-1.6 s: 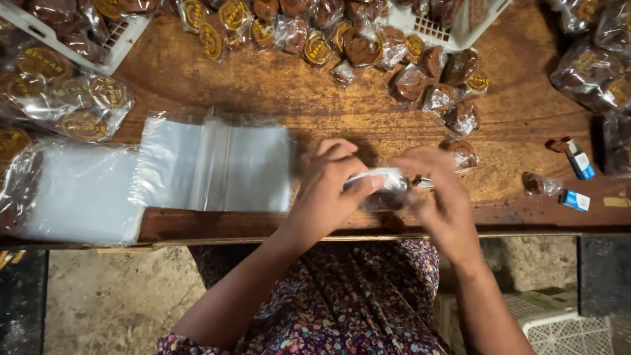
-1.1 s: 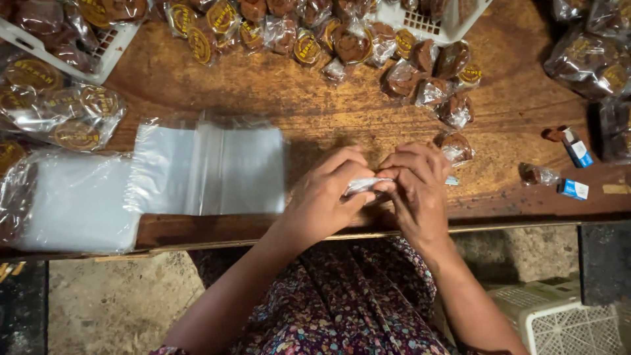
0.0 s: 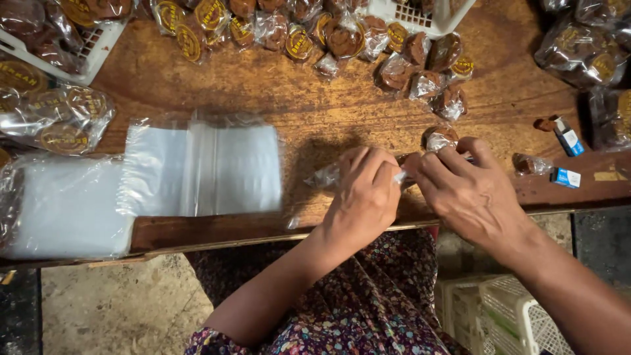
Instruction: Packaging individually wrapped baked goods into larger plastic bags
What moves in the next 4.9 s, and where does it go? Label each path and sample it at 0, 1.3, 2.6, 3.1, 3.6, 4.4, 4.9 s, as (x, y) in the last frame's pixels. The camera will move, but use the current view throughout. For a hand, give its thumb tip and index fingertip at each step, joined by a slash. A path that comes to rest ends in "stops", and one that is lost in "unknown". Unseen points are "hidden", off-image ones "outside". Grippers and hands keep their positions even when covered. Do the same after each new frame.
clear plastic bag filled with cakes: (380, 177) (568, 49) (553, 50) stops
small metal stapler: (434, 161) (583, 102) (396, 199) stops
clear plastic bag: hidden (237, 166) (225, 155) (209, 142) (237, 167) (280, 138) (275, 130)
wrapped round brown cake: (440, 140) (440, 140) (430, 152) (345, 154) (347, 153) (334, 172) (320, 154)
wrapped round brown cake: (449, 104) (449, 104) (431, 145) (347, 151) (349, 148) (336, 169) (322, 151)
left hand: (395, 172)/(396, 171) (313, 146)/(315, 142) (236, 173)/(226, 168) (239, 168)/(243, 152) (273, 186)/(276, 183) (324, 205)/(325, 152) (319, 199)/(331, 160)
right hand: (428, 164)/(422, 165) (604, 70)/(607, 71) (436, 173)/(446, 140) (361, 179)/(356, 144) (366, 174)/(363, 136) (332, 183)/(340, 163) (416, 105)/(424, 66)

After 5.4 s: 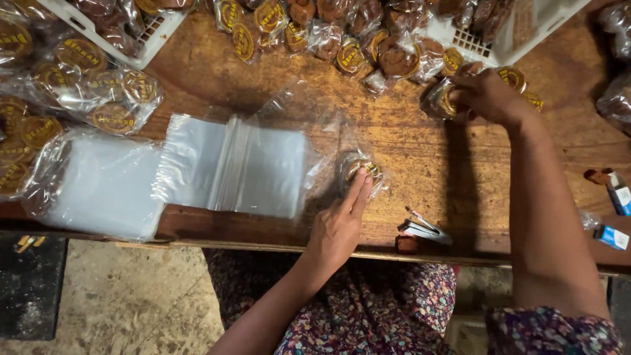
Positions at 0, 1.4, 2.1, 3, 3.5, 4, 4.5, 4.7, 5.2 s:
clear plastic bag: (315, 136) (343, 160) (362, 202) (348, 176) (329, 169) (340, 178) stops
wrapped round brown cake: (361, 173) (346, 152) (361, 163) (351, 130) (336, 135) stops
wrapped round brown cake: (361, 170) (346, 150) (362, 161) (344, 142) (336, 133) stops
wrapped round brown cake: (446, 99) (346, 180) (332, 178) (316, 161) (307, 151) stops
wrapped round brown cake: (438, 102) (346, 184) (331, 181) (316, 164) (307, 154) stops
wrapped cake with yellow label: (509, 80) (509, 80) (509, 80) (503, 82) (446, 106) (413, 124) (406, 274) (410, 262) (359, 217)
wrapped round brown cake: (471, 71) (471, 71) (471, 71) (471, 71) (409, 98) (405, 118) (402, 279) (401, 276) (358, 221)
left hand: (341, 216)/(368, 179) (377, 232)/(415, 197) (406, 319)/(452, 292) (364, 150)/(370, 123) (391, 270)/(362, 230) (371, 253)/(381, 251) (367, 246)/(382, 227) (367, 255)/(390, 218) (377, 257)/(405, 222)
right hand: (451, 96)/(445, 84) (381, 203)/(378, 195) (334, 191)/(343, 196) (499, 87)/(514, 90) (447, 117)/(446, 94) (407, 137)/(417, 111) (417, 277)/(388, 249) (415, 255)/(394, 256) (368, 239)/(359, 221)

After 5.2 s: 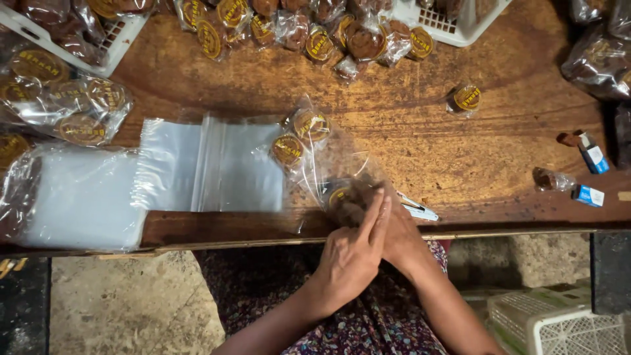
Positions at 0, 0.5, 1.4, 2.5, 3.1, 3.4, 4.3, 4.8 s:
clear plastic bag: (323, 166) (338, 167) (336, 168) (324, 139) (324, 139) (324, 139) (326, 142) (321, 141)
wrapped round brown cake: (311, 124) (331, 123) (325, 124) (321, 96) stops
wrapped round brown cake: (311, 122) (332, 121) hidden hidden hidden hidden (321, 95) (321, 95)
wrapped round brown cake: (287, 150) (303, 139) (293, 136) (292, 114) stops
wrapped cake with yellow label: (342, 200) (333, 158) (335, 155) hidden hidden (329, 133) stops
wrapped round brown cake: (342, 205) (334, 162) hidden hidden hidden hidden hidden hidden
wrapped cake with yellow label: (395, 42) (395, 42) (395, 42) (395, 42) (476, 142) (466, 153) (450, 171) (399, 225)
wrapped round brown cake: (365, 41) (365, 41) (363, 41) (404, 116) stops
left hand: (364, 238)/(387, 200) (383, 265)/(415, 231) (346, 164)/(345, 131) (338, 129)/(338, 97) (340, 131)/(339, 97) (343, 139)/(333, 90) (352, 181)/(354, 189) (344, 189)/(347, 178)
right hand: (354, 222)/(344, 205) (328, 173)/(330, 174) (366, 74)/(357, 29) (486, 124)/(498, 144) (483, 147)/(497, 158) (474, 160)/(478, 148) (455, 180)/(445, 158) (396, 220)/(386, 193)

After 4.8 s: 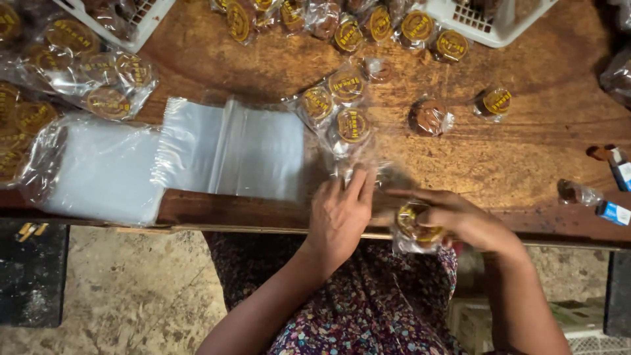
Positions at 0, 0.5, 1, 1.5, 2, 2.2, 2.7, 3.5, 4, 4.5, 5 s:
clear plastic bag: (345, 133) (348, 137) (356, 149) (349, 138) (348, 141) (348, 141) (348, 141) (352, 133) (362, 143) stops
wrapped round brown cake: (346, 85) (346, 85) (346, 85) (346, 85) (346, 85) (346, 85) (346, 85) (346, 85) (344, 99) (347, 110) (346, 109)
wrapped round brown cake: (346, 83) (346, 83) (346, 83) (346, 83) (346, 83) (346, 83) (346, 83) (346, 83) (345, 97) (347, 108) (346, 107)
wrapped round brown cake: (317, 103) (317, 103) (317, 103) (317, 103) (317, 103) (317, 103) (317, 103) (317, 103) (323, 125) (329, 140) (332, 139)
wrapped cake with yellow label: (352, 124) (352, 124) (352, 124) (352, 124) (352, 124) (352, 124) (352, 124) (352, 124) (360, 137) hidden hidden
wrapped cake with yellow label: (418, 225) (365, 178) (359, 169) hidden hidden hidden hidden (351, 170) (373, 168) hidden hidden
wrapped round brown cake: (431, 116) (431, 116) (431, 116) (431, 116) (431, 116) (431, 116) (428, 123) (400, 200) (400, 155) hidden hidden
wrapped cake with yellow label: (451, 45) (451, 45) (451, 45) (451, 45) (451, 45) (447, 42) (432, 140) (404, 195) (405, 150) (417, 144) (410, 137)
left hand: (365, 184)/(370, 173) (379, 207)/(405, 182) (406, 254)/(442, 246) (382, 143)/(373, 105) (372, 144)/(366, 107) (375, 139)/(368, 104) (389, 146)/(369, 106) (380, 200)/(404, 170) (414, 209)/(442, 177) (406, 174)/(416, 142) (408, 173)/(419, 143)
right hand: (417, 219)/(406, 191) (393, 163)/(379, 163) (355, 167)/(355, 154) (356, 186)/(360, 174) (461, 42)/(478, 39) (438, 54)/(470, 36) (435, 142)/(445, 100) (393, 188)/(405, 169) (416, 176)/(410, 161) (411, 166)/(416, 164) (404, 159)/(403, 170)

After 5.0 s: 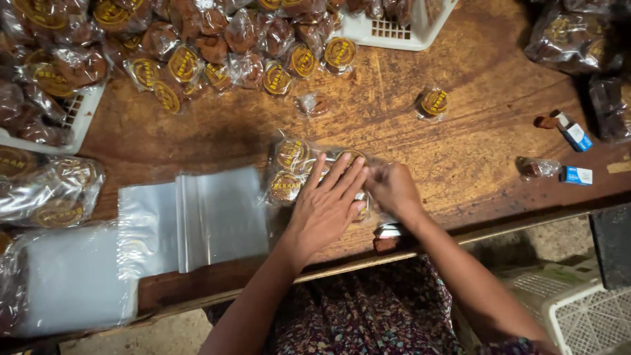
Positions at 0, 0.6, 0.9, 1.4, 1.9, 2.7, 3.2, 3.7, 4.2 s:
clear plastic bag: (321, 179) (319, 179) (326, 180) (324, 187) (323, 187) (322, 183) (347, 211) (349, 221) (347, 241)
wrapped round brown cake: (291, 154) (288, 153) (287, 161) (285, 174) (283, 174) (279, 185) hidden hidden hidden
wrapped round brown cake: (285, 186) (281, 186) (282, 194) (284, 207) (283, 207) hidden hidden hidden hidden
wrapped cake with yellow label: (358, 167) (348, 160) (348, 165) (349, 163) (346, 164) (331, 172) hidden hidden hidden
left hand: (364, 203)/(367, 170) (365, 203)/(363, 166) (322, 172)/(305, 141) (369, 217)/(361, 169) (366, 213)/(357, 171) (365, 215)/(352, 165) (341, 211)/(325, 182) (332, 247)/(330, 237) (320, 234)/(328, 244)
right hand: (362, 183)/(365, 193) (358, 196)/(352, 193) (367, 200)/(358, 184) (378, 190)/(370, 179) (368, 191)/(359, 176) (387, 142)/(363, 130) (428, 186)/(462, 169) (394, 218)/(403, 208) (379, 252)/(373, 245)

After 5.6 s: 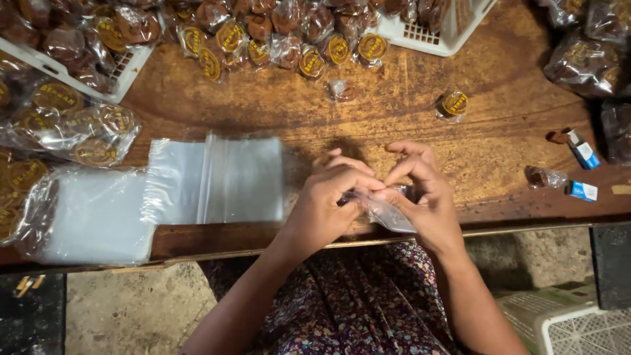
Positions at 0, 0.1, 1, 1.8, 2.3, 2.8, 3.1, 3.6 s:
small metal stapler: hidden hidden hidden hidden hidden (400, 210) (447, 180) (421, 182)
clear plastic bag: (377, 202) (375, 204) (375, 202) (378, 217) (372, 211) (351, 173) (377, 186) (395, 198)
left hand: (382, 200)/(376, 190) (377, 203)/(368, 193) (373, 196)/(374, 204) (372, 206)/(360, 211) (380, 234)/(375, 206) (348, 144)/(347, 141) (375, 175)/(368, 171) (402, 204)/(393, 200)
right hand: (375, 192)/(389, 184) (384, 189)/(386, 187) (385, 192)/(383, 185) (401, 221)/(386, 203) (391, 216)/(384, 202) (394, 222)/(395, 198) (438, 201)/(434, 161) (425, 189)/(420, 186)

